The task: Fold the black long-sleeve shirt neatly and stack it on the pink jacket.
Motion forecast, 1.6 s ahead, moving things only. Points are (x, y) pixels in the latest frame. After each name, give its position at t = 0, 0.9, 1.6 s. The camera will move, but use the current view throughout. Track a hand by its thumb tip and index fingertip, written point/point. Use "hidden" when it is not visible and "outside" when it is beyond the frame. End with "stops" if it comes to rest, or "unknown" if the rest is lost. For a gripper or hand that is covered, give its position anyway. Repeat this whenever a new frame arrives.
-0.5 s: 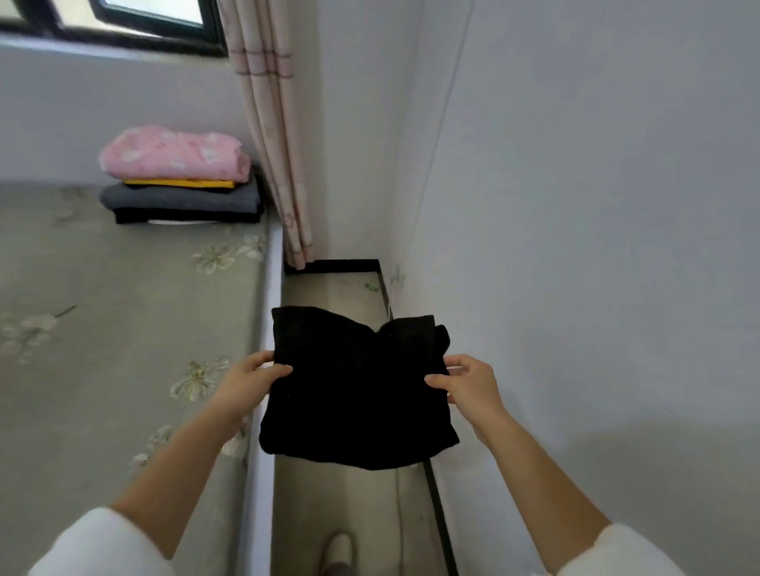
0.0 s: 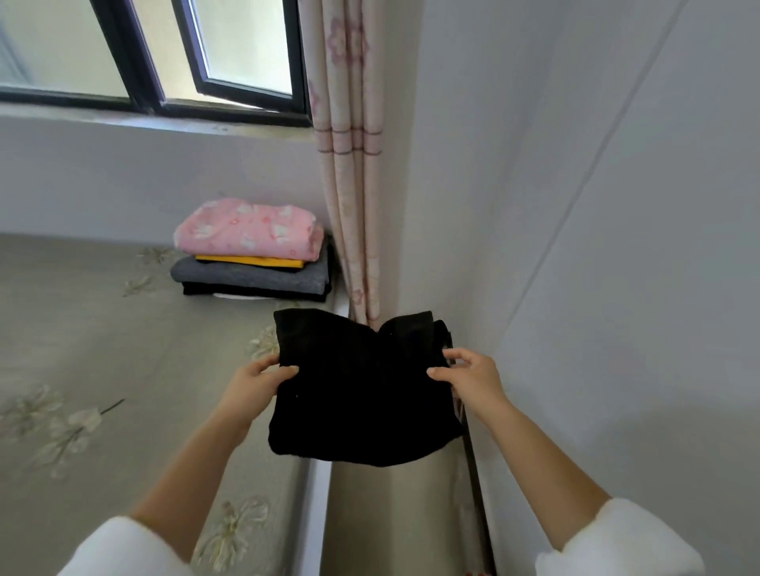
folded black long-sleeve shirt: (362, 390) (281, 210) (257, 206)
left hand: (295, 368)/(301, 355) (229, 198)/(236, 194) (227, 201)/(222, 198)
right hand: (427, 371)/(435, 354) (321, 204)/(325, 196) (278, 209)/(285, 193)

